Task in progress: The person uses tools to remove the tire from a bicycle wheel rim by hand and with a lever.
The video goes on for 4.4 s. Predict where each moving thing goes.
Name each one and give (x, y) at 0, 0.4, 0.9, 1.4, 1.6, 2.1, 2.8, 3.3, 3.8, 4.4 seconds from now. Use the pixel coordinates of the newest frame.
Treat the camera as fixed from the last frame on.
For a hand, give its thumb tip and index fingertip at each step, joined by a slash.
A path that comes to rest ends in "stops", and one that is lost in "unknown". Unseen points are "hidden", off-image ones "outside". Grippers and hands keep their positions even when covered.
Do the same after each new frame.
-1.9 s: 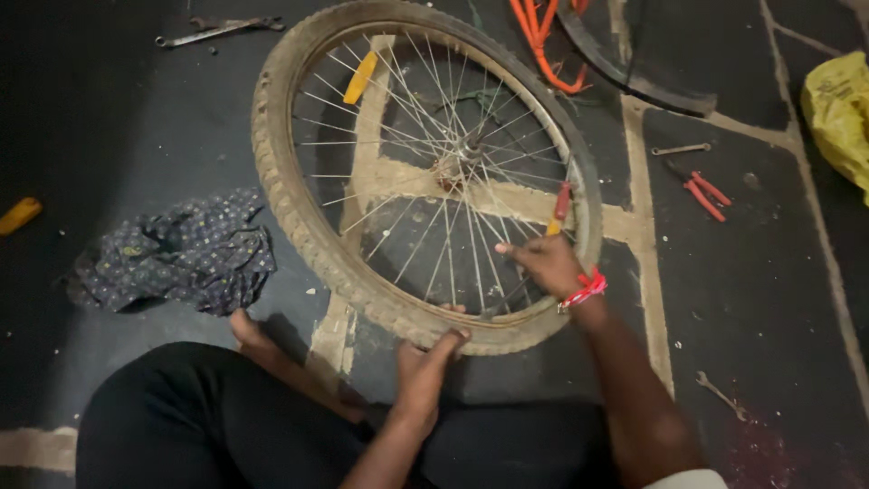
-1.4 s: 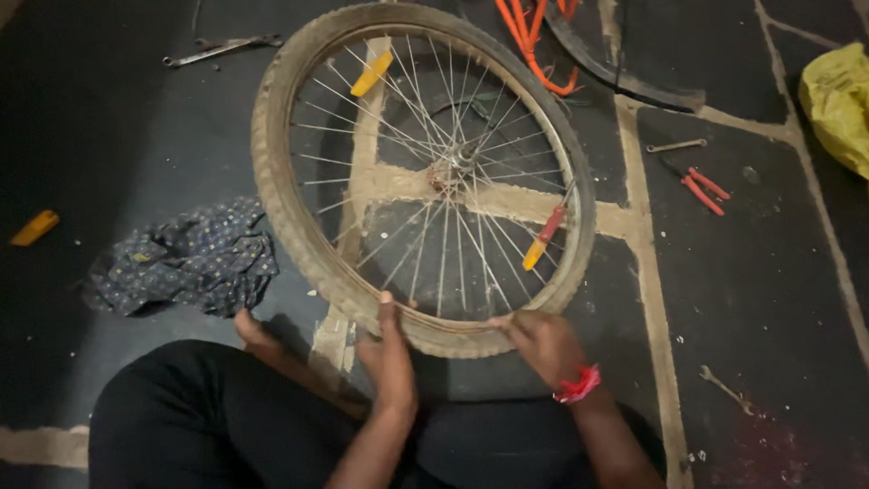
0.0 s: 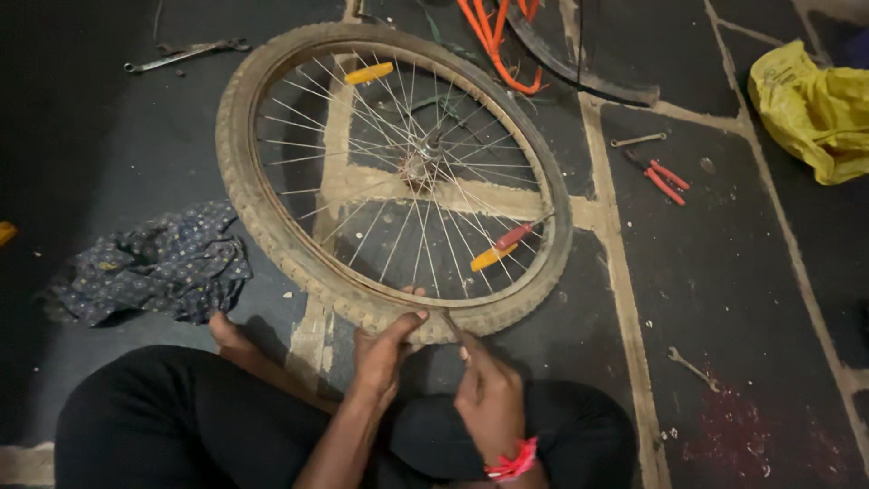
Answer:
metal tire lever: (456, 333) (475, 280) (453, 286) (491, 300) (508, 307) (553, 324) (498, 346) (501, 351) (486, 301) (478, 283)
left hand: (420, 316)/(410, 289) (423, 316)/(413, 294) (427, 317)/(411, 295) (408, 310)/(402, 297) (392, 301)/(381, 294) (415, 314)/(417, 311) (448, 328)/(442, 317) (448, 325)/(436, 316) stops
right hand: (471, 359)/(462, 331) (466, 249)/(475, 254) (433, 203)/(442, 220) (574, 213)/(569, 248) (582, 293)/(571, 314) (562, 296)/(543, 307) (508, 360)/(498, 362) (501, 357)/(499, 336) (499, 296)/(496, 281) (458, 203)/(460, 211)

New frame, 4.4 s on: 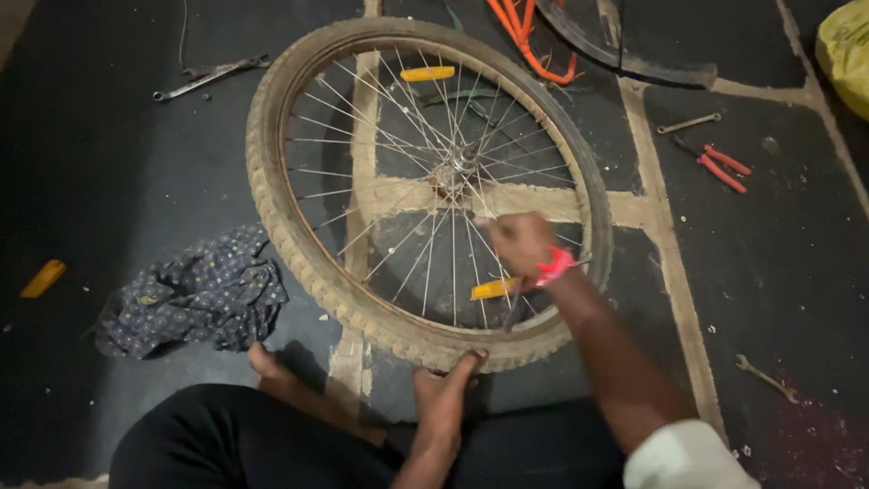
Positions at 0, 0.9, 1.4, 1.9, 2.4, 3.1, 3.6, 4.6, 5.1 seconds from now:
metal tire lever: (515, 307) (574, 350) (567, 354) (554, 345) (545, 356) (538, 342) (509, 318) (558, 375) (621, 326)
red-handled screwdriver: (559, 272) (559, 272) (559, 272) (559, 272) (559, 272) (559, 272) (559, 272) (512, 318) (703, 295)
left hand: (477, 353)/(470, 347) (475, 353)/(460, 336) (469, 345)/(451, 333) (459, 345)/(424, 341) (457, 346)/(439, 339) (456, 341)/(442, 342) (455, 341)/(438, 336) (457, 346)/(442, 340) (456, 345)/(412, 332)
right hand: (489, 223)/(493, 229) (593, 332)/(598, 352) (577, 371)/(575, 354) (560, 356)/(560, 342) (553, 364)/(550, 351) (545, 350)/(538, 336) (481, 233)/(499, 251) (525, 316)/(524, 299) (668, 302)/(678, 301)

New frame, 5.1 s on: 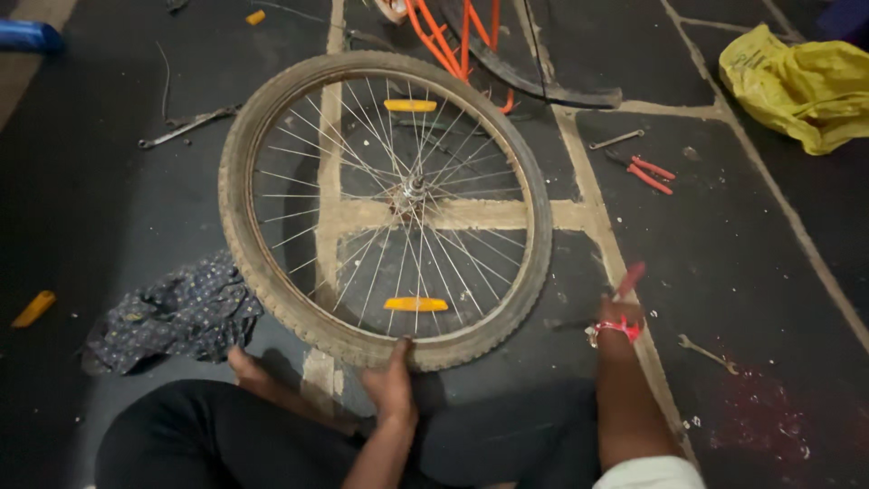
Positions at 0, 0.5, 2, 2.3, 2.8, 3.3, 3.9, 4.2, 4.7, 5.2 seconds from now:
metal tire lever: (572, 325) (563, 332) (552, 335) stops
red-handled screwdriver: (627, 284) (623, 300) (585, 314) stops
left hand: (406, 342)/(371, 337) (375, 330)/(325, 328) (300, 320)/(303, 324) (292, 319)/(295, 318) (286, 306)/(293, 310) (277, 306)/(282, 308) (282, 296)/(280, 306) (291, 298)/(286, 310) (341, 314)/(326, 312) (399, 338)/(403, 341)
right hand: (604, 296)/(614, 295) (592, 297)/(613, 297) (375, 375)/(376, 352) (356, 365)/(367, 344) (322, 331)/(306, 316) (320, 339)/(308, 326) (320, 323)/(312, 324) (315, 322)/(327, 327) (371, 369)/(371, 345) (435, 373)/(423, 346)

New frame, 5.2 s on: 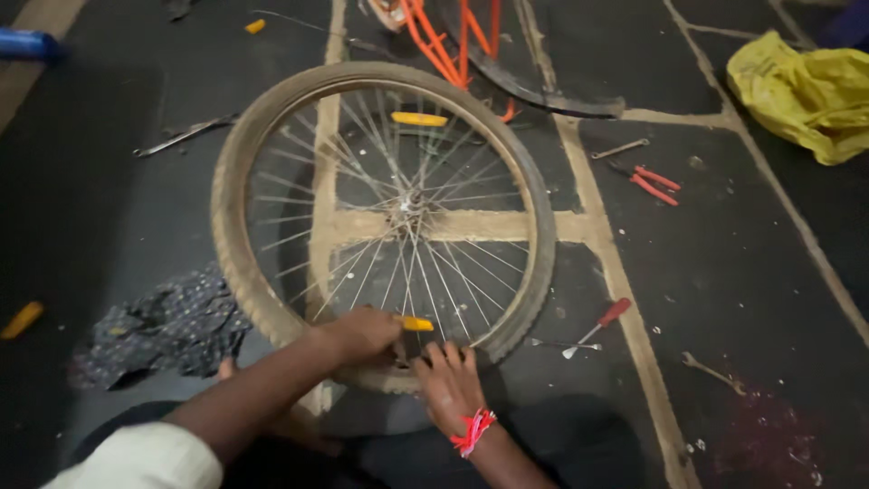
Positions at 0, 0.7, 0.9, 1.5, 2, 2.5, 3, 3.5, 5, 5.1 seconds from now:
bicycle wheel with tire: (384, 225) (368, 230) (371, 230) (372, 234) (369, 224) (369, 220) (371, 214) (377, 211) (382, 222) (388, 225)
black inner tube: hidden hidden hidden hidden hidden hidden (425, 339) (417, 344) (411, 342) (386, 347)
left hand: (391, 355)/(396, 358) (406, 370)/(418, 368) (406, 367)/(418, 356) (409, 374)/(419, 371) (415, 364)/(419, 360) (407, 366)/(407, 366) (397, 338)/(404, 345) (424, 366)/(417, 338) (396, 365)/(384, 344) (367, 375)/(360, 349)
right hand: (428, 393)/(416, 364) (459, 338)/(504, 331) (460, 341)/(526, 325) (466, 345)/(527, 324) (462, 340)/(513, 326) (463, 335)/(520, 314) (460, 316)/(504, 295) (432, 331)/(428, 333) (405, 362)/(424, 307) (395, 367)/(400, 322)

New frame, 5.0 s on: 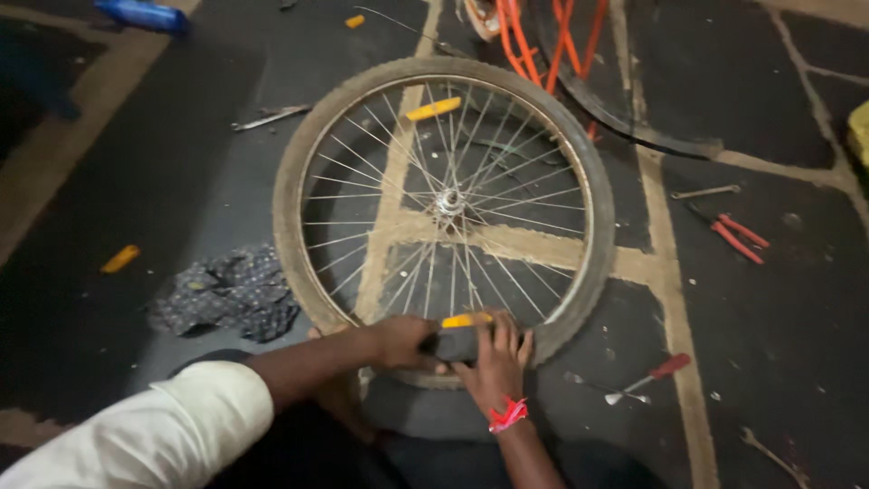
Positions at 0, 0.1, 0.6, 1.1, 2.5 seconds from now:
black inner tube: (456, 345) (431, 346) (419, 326) (439, 324) (450, 324)
left hand: (438, 365)/(429, 342) (408, 370)/(404, 344) (384, 348)/(389, 325) (378, 329)/(381, 318) (307, 192)/(269, 187)
right hand: (447, 364)/(475, 312) (437, 368)/(449, 323) (437, 332)/(447, 321) (363, 374)/(372, 348) (330, 277)/(367, 237)

